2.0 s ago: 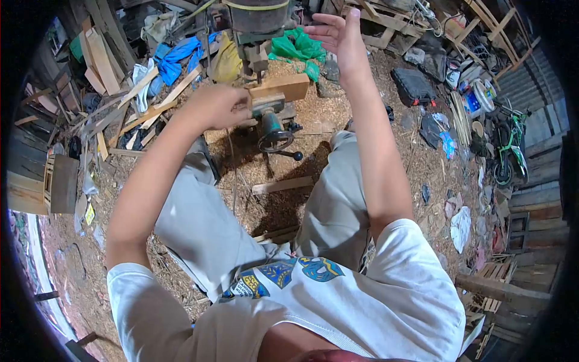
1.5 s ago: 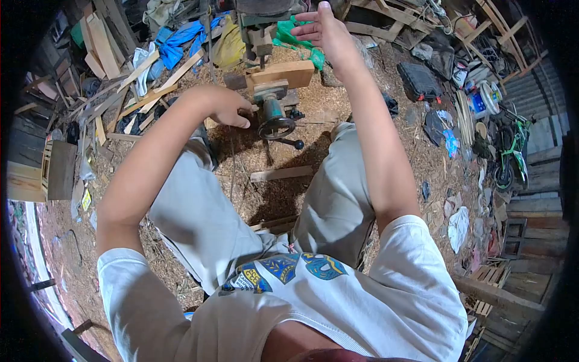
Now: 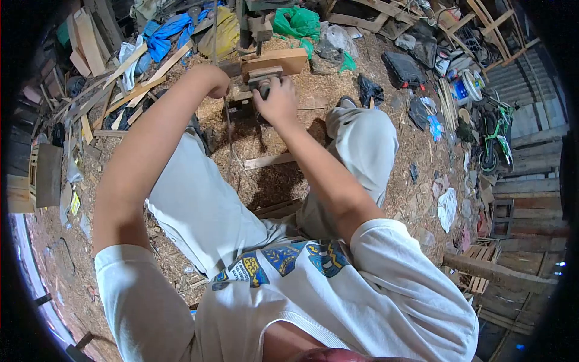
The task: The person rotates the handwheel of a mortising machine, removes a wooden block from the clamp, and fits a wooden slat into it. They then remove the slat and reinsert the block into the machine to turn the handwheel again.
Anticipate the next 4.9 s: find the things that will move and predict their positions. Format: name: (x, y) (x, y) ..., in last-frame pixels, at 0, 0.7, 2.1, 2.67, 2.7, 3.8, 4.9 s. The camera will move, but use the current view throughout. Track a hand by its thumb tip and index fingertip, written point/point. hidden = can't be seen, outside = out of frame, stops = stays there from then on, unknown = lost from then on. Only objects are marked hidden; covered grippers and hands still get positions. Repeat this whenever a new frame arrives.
metal clamp handwheel: (270, 91) (272, 110) stops
left hand: (208, 92)/(209, 95) (217, 104)/(224, 98) (225, 111)/(223, 103) (226, 111)/(226, 100) (227, 111)/(226, 101) (230, 108)/(227, 100) (232, 110)/(229, 100)
right hand: (255, 94)/(270, 84) (254, 115)/(286, 94) (272, 98)/(287, 107) (261, 104)/(291, 102) (264, 101)/(290, 104) (268, 109)/(287, 101) (279, 97)/(300, 87)

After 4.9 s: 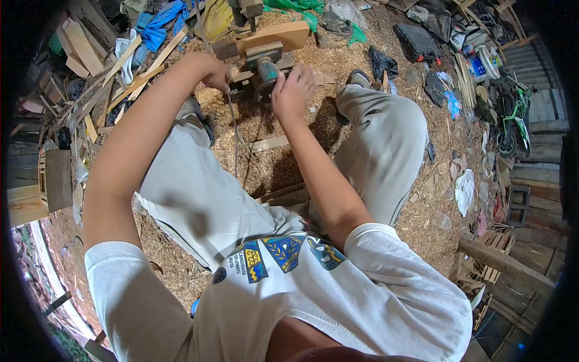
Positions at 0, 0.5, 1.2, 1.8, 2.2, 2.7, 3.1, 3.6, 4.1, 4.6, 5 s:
wooden block with mortise slot: (274, 38) (274, 38) (274, 38) (270, 36) (267, 40) (263, 41) (281, 38) (319, 37) (329, 46) (322, 64) (316, 77)
left hand: (226, 94)/(224, 83) (226, 94)/(222, 84) (225, 92)/(223, 85) (230, 86)/(222, 82) (234, 77)/(227, 80) (224, 69)/(213, 69) (220, 74)/(210, 73) (224, 77)/(216, 75) (266, 65)/(281, 44) (275, 75)/(296, 46) (272, 91)/(296, 57)
right hand: (278, 75)/(302, 63) (284, 79)/(299, 73) (272, 87)/(290, 69) (270, 38)/(284, 24) (289, 36)/(288, 22) (280, 40)/(277, 25) (297, 37)/(290, 23) (339, 38)/(334, 24) (357, 49)/(349, 32) (351, 73)/(351, 51) (336, 80)/(332, 53)

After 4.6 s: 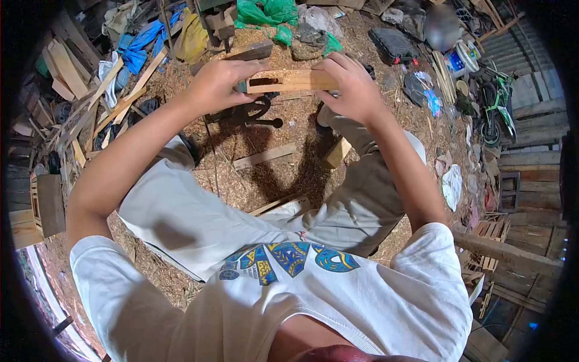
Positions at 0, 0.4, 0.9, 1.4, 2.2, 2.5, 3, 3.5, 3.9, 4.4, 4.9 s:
wooden block with mortise slot: (294, 81) (289, 95) (278, 92) (272, 97) (269, 98) (271, 95) (261, 98) (263, 97) (271, 93) (268, 97) (261, 99)
left hand: (248, 98)/(266, 67) (246, 113)/(267, 79) (237, 84)/(242, 59) (228, 81)/(234, 63) (229, 108)/(240, 72) (230, 108)/(240, 68) (226, 110)/(246, 79) (232, 112)/(245, 82) (239, 112)/(245, 55) (237, 113)/(245, 62) (231, 116)/(244, 83)
right hand: (321, 89)/(319, 68) (307, 97)/(301, 71) (296, 108)/(294, 76) (289, 112)/(285, 81) (286, 113)/(279, 80) (289, 112)/(282, 80) (288, 110)/(268, 85) (286, 109)/(268, 80) (293, 109)/(276, 82) (287, 109)/(269, 88) (282, 108)/(267, 87)

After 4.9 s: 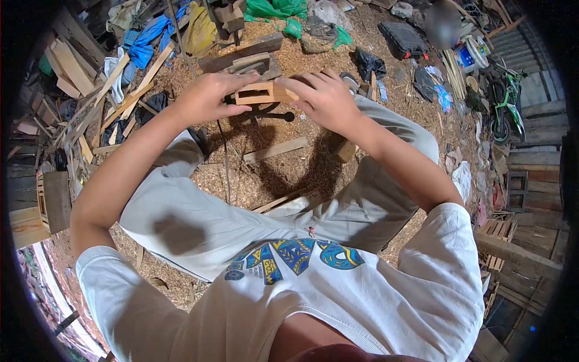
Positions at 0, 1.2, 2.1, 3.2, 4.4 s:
wooden block with mortise slot: (274, 92) (286, 90) (277, 79) (284, 90) (282, 88)
thin wooden slat: (275, 150) (270, 150) (288, 133) (315, 91) (252, 108)
left hand: (243, 109)/(256, 76) (243, 108)/(248, 82) (243, 95)/(240, 73) (230, 113)/(245, 84) (229, 111)/(245, 85)
right hand: (295, 102)/(280, 80) (293, 158)/(289, 148) (329, 129)/(319, 119) (353, 103)/(355, 88) (272, 122)/(253, 107)

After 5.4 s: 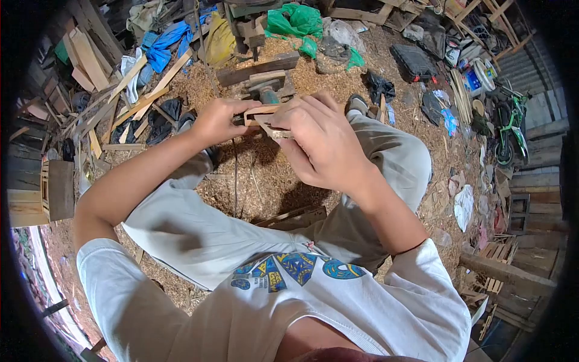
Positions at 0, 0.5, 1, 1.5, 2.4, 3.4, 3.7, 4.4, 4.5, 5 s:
wooden block with mortise slot: (270, 110) (276, 109) (268, 110) (286, 113) (277, 114) (296, 119) (296, 119) (284, 120) (287, 117) (299, 118)
thin wooden slat: (271, 128) (267, 127) (268, 124) (262, 130) (260, 124) (330, 93) (328, 102) (310, 118) (322, 108) (339, 91)
left hand: (243, 127)/(258, 102) (252, 129)/(257, 103) (244, 126)/(258, 102) (246, 129)/(260, 105) (248, 128)/(262, 104) (248, 130)/(255, 105) (248, 130)/(255, 104) (253, 128)/(255, 104) (251, 128)/(254, 105) (259, 121)/(266, 97)
right hand: (285, 137)/(277, 123) (277, 137)/(275, 119) (282, 133)/(278, 114) (273, 144)/(263, 133) (279, 135)/(268, 125) (367, 96)/(381, 82) (340, 101)/(342, 90) (312, 122)/(316, 109) (316, 117)/(323, 105) (337, 95)/(342, 77)

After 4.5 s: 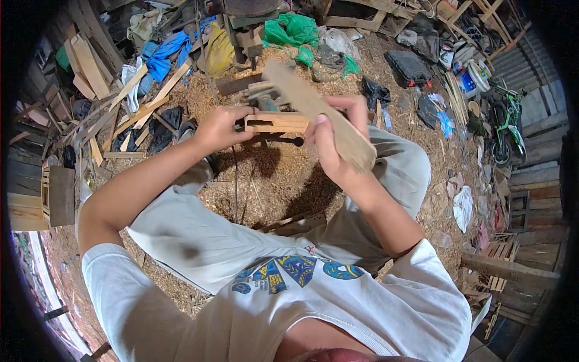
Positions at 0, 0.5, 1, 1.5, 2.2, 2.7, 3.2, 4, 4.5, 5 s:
wooden block with mortise slot: (285, 123) (296, 124) (307, 103) (305, 102) (294, 103) (273, 93) (274, 96) (309, 87) (295, 89) (279, 95)
thin wooden slat: (317, 112) (333, 95) (308, 81) (315, 84) (329, 89) (325, 92) (338, 84) (370, 63) (382, 57) (316, 69)
left hand: (251, 135)/(253, 112) (258, 127)/(265, 104) (255, 113)/(272, 84) (252, 114)/(272, 84) (264, 110)/(269, 67) (255, 111)/(253, 79) (255, 94)/(248, 74) (284, 116)/(277, 84) (272, 87)/(268, 74) (263, 81)/(255, 72)
right hand: (312, 121)/(318, 109) (331, 100)/(335, 83) (295, 127)/(305, 85) (301, 124)/(316, 84) (298, 120)/(332, 80) (304, 118)/(328, 84) (335, 93)/(335, 83) (338, 86)/(342, 75) (362, 101)/(367, 66) (330, 118)/(336, 100)

